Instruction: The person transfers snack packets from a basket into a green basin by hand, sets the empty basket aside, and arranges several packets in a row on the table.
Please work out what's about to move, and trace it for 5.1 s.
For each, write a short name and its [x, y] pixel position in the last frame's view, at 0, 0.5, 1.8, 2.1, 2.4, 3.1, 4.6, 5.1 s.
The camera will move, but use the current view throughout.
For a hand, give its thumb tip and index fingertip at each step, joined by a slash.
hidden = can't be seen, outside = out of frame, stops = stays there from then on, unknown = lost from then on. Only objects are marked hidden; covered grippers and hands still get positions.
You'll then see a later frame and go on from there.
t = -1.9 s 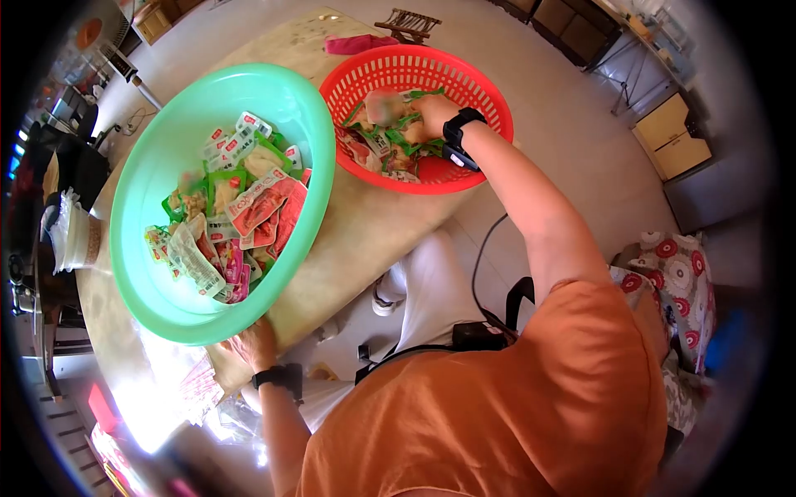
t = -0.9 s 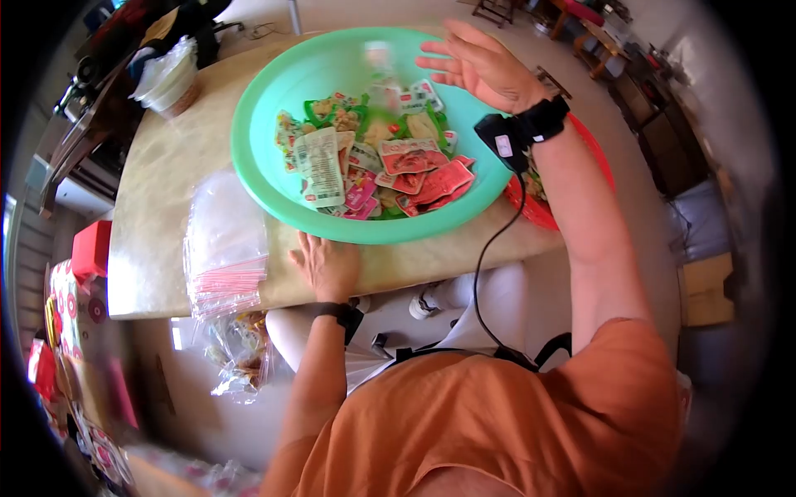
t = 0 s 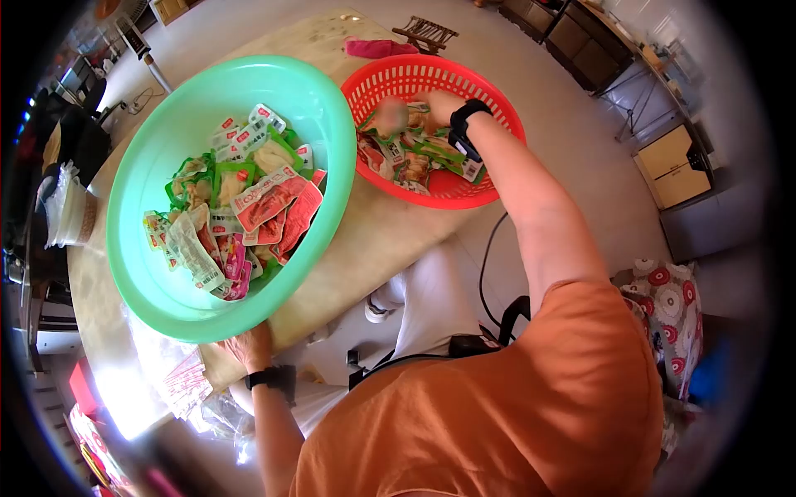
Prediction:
green snack packet: [420, 118] [433, 72] [181, 138] [201, 163] stops
green packet with pale snack: hidden hidden hidden hidden [454, 150] [444, 149] [269, 158] [269, 158]
green packet with pale snack: hidden hidden hidden hidden hidden hidden [436, 144] [444, 130]
left hand: [252, 305]/[242, 305] [252, 306]/[243, 306] [240, 311]/[219, 300] [243, 308]/[224, 301] [247, 306]/[233, 302] [253, 306]/[245, 307] [248, 304]/[235, 302] [248, 304]/[236, 303]
right hand: [430, 126]/[415, 98] [429, 81]/[426, 75] [130, 140]/[155, 111] [287, 52]/[295, 54] [458, 95]/[456, 84] [449, 140]/[444, 126] [460, 173]/[445, 146] [448, 139]/[444, 129]

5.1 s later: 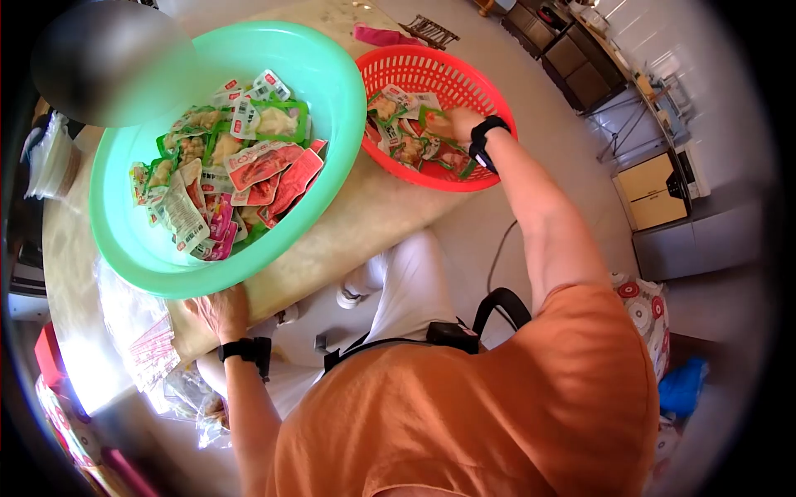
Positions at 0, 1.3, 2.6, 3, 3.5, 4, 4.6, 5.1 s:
green packet with pale snack: [438, 123] [272, 112] stops
green snack packet: hidden [448, 126] [328, 39] [147, 156] [173, 199] stops
green snack packet: hidden hidden hidden hidden [409, 129] [408, 119] [189, 64] [147, 147]
left hand: [229, 268]/[215, 267] [231, 267]/[213, 262] [228, 275]/[213, 268] [225, 276]/[207, 269] [228, 267]/[210, 263] [232, 271]/[221, 270] [217, 275]/[193, 261] [224, 274]/[203, 264]
right hand: [445, 129]/[442, 120] [451, 148]/[453, 140] [302, 8]/[293, 26] [231, 30]/[228, 51] [429, 120]/[431, 108] [410, 130]/[412, 121] [182, 47]/[182, 45] [389, 26]/[378, 32]

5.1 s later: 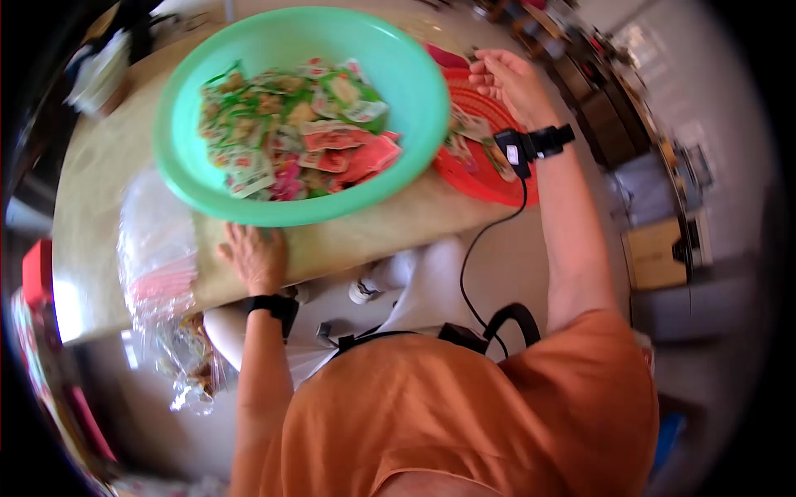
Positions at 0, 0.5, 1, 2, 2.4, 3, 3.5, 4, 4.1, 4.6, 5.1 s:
green snack packet: hidden [494, 157] [486, 141] [251, 96] stops
green snack packet: hidden [450, 121] [450, 121] [450, 121] [444, 120] [468, 84] [367, 27] [216, 127] stops
left hand: [272, 227]/[252, 213] [283, 221]/[263, 219] [269, 231]/[261, 227] [277, 221]/[258, 212] [283, 222]/[266, 224] [285, 223]/[270, 226] [269, 226]/[251, 212] [271, 227]/[252, 211] [274, 224]/[254, 210] [280, 220]/[258, 213] [289, 219]/[271, 223]
right hand: [488, 54]/[476, 56] [504, 139]/[508, 138] [490, 141]/[489, 133] [476, 58]/[470, 57] [462, 124]/[450, 107] [481, 93]/[477, 86] [365, 14]/[354, 17] [408, 20]/[398, 20] [460, 35]/[447, 34] [447, 123]/[448, 129] [424, 126]/[429, 141]

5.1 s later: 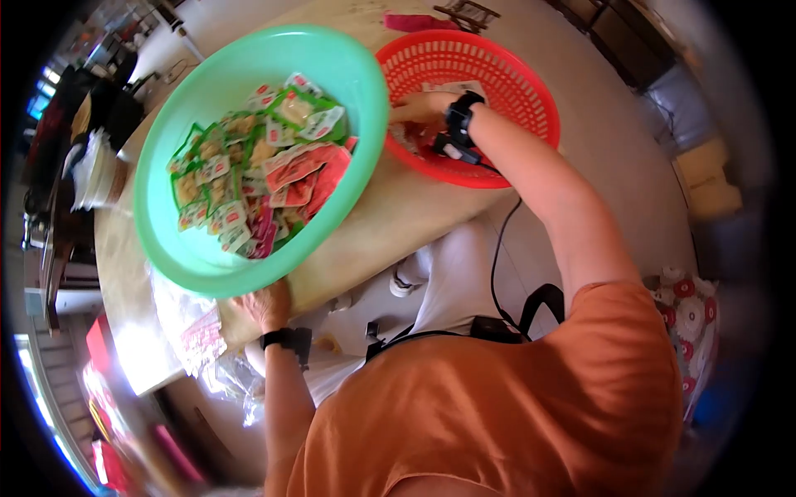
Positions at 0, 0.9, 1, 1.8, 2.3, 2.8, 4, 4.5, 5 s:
white and pink snack packet: [404, 124] [365, 117] [345, 136] [259, 225] [259, 225] [259, 225] [259, 225] [259, 225] hidden
white and pink snack packet: [448, 91] hidden hidden hidden [441, 96] [456, 67] [263, 200] stops
white and pink snack packet: [436, 131] [436, 131] [436, 131] [436, 131] [436, 131] [436, 131] [436, 131] [428, 117] [361, 41]
left hand: [275, 262]/[264, 267] [264, 268]/[245, 259] [262, 269]/[244, 261] [268, 267]/[252, 262] [270, 265]/[261, 265] [271, 267]/[262, 264] [270, 267]/[256, 264] [270, 266]/[257, 265] [263, 268]/[243, 259]
right hand: [382, 120]/[395, 132] [378, 133]/[316, 120] [351, 151]/[289, 149] [393, 130]/[383, 128] [449, 108]/[445, 87] [458, 52]/[457, 61] [432, 124]/[435, 103] [431, 128]/[437, 109] [354, 46]/[347, 43]

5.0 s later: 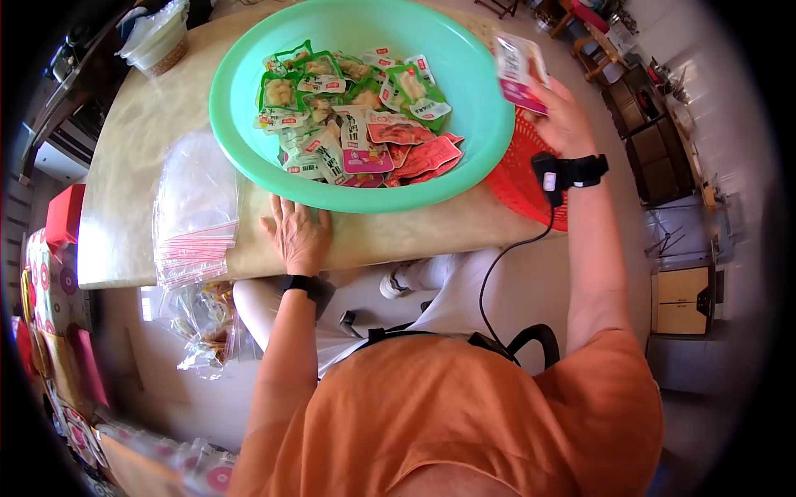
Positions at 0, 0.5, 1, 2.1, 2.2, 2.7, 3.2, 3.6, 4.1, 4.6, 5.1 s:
red plastic basket: [529, 168] [529, 168] [529, 168] [613, 280] [614, 278] [667, 180] [615, 93] [613, 95] [610, 92] [407, 67] [254, 204]
white and pink snack packet: [521, 72] [341, 136] [341, 136] hidden hidden hidden hidden hidden hidden hidden hidden
left hand: [319, 206]/[300, 188] [320, 206]/[303, 185] [299, 217]/[298, 210] [425, 185]/[423, 165] [432, 181]/[408, 158] [381, 232]/[374, 183] [359, 197]/[302, 149] [372, 199]/[319, 146] [221, 293]/[190, 263] [175, 347]/[168, 332] [238, 367]/[229, 367]
right hand: [533, 77]/[522, 69] [484, 218]/[473, 206] [540, 220]/[519, 216] [597, 302]/[589, 299] [596, 289]/[587, 285] [643, 219]/[631, 208] [617, 172]/[597, 149] [626, 181]/[604, 156] [628, 202]/[605, 166] [561, 190]/[533, 154] [339, 237]/[336, 176]

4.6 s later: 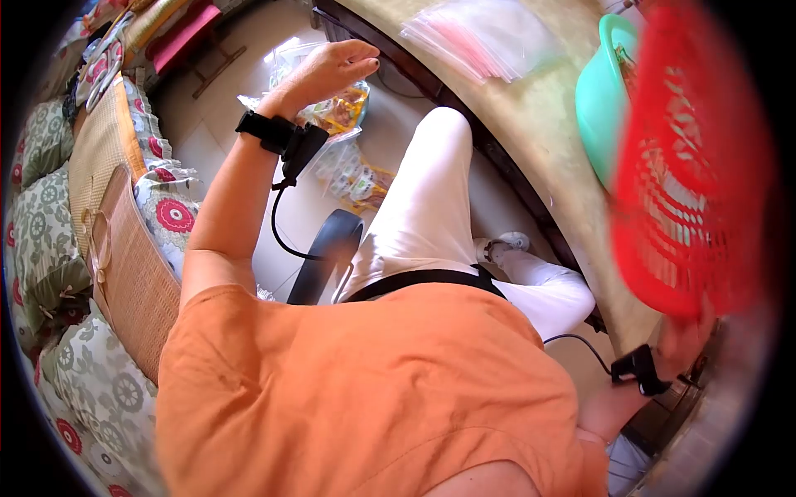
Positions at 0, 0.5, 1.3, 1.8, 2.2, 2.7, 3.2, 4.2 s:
red plastic basket: [690, 162] [523, 86] hidden hidden hidden [713, 200] [712, 202] [477, 51]
clear zip bag of yellow snack packets: [352, 176] [352, 176] [352, 176] [352, 176] [352, 176] [352, 176] [365, 171] [249, 56]
left hand: [375, 65]/[376, 53] [319, 159]/[307, 151] [342, 155]/[333, 139] [334, 142]/[335, 138] [334, 155]/[303, 145] [343, 159]/[309, 148] [333, 164]/[335, 160] [224, 54]/[227, 52]
right hand: [702, 295]/[701, 268] [633, 176]/[647, 153] unknown

